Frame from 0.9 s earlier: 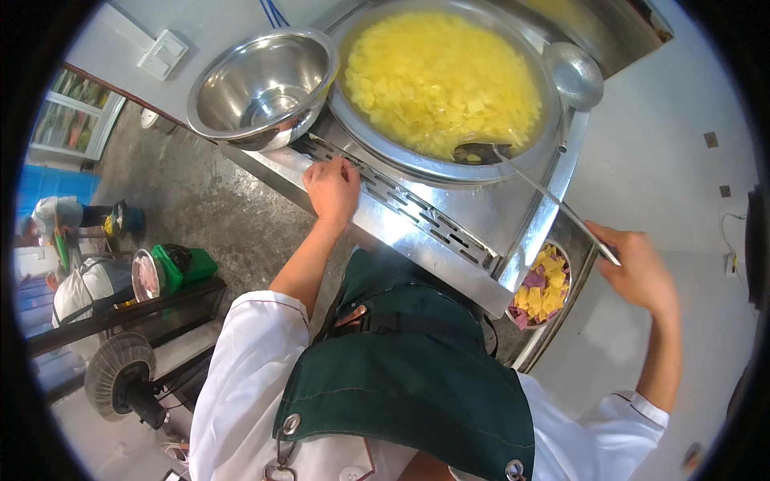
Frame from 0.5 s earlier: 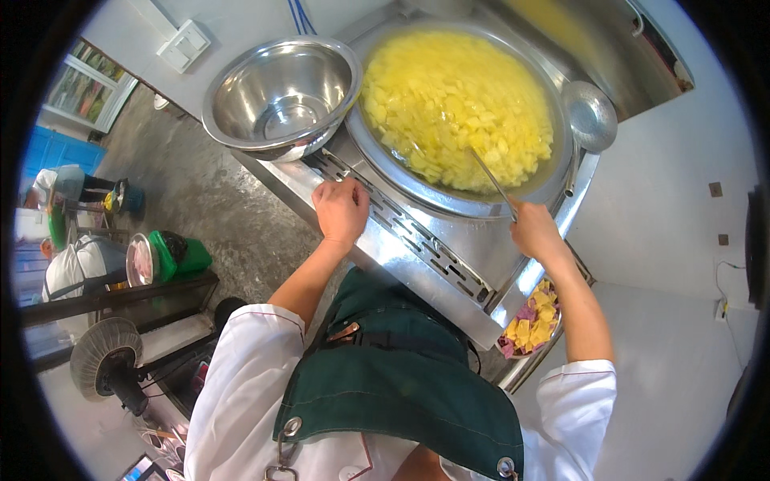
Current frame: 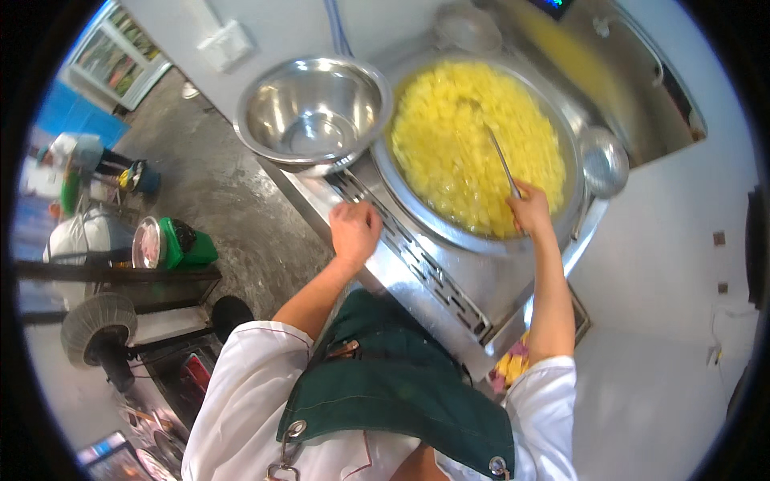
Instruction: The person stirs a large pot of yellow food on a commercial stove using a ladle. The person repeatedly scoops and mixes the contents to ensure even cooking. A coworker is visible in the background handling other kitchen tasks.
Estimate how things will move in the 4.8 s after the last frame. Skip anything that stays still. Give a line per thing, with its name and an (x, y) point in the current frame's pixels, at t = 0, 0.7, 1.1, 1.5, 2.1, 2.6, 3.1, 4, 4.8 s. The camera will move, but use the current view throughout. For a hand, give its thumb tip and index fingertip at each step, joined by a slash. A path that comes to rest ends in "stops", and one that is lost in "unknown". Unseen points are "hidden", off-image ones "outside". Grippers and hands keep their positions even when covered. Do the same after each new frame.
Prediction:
long-handled steel ladle: (498, 150) (543, 178) (523, 208) (514, 205) (544, 210) (483, 203) (497, 193) hidden (490, 176)
left hand: (372, 214)/(371, 217) (386, 209)/(382, 209) (387, 209)/(382, 211) (388, 208)/(383, 207) (390, 206)/(385, 205) (390, 206)/(385, 206) (388, 206)/(384, 207) (386, 213)/(382, 214) (384, 216)/(380, 215)
right hand: (511, 201)/(510, 182) (542, 213)/(544, 213) (522, 244)/(526, 246) (532, 289)/(538, 287) (523, 281)/(532, 282) (515, 275)/(500, 281) (517, 255)/(520, 268) (572, 225)/(571, 230) (508, 201)/(512, 206)

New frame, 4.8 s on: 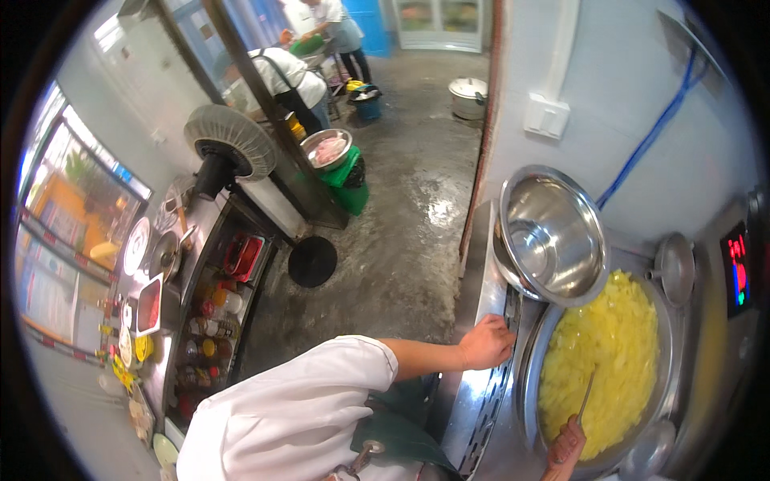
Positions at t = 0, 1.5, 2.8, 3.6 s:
long-handled steel ladle: (587, 394) (566, 420) (616, 378) (542, 396)
left hand: (507, 348)/(505, 344) (504, 342)/(501, 342) (502, 339)/(499, 340) (490, 368)/(490, 369)
right hand: (576, 422)/(574, 428) (548, 436)/(553, 436) (590, 431)/(599, 422) outside

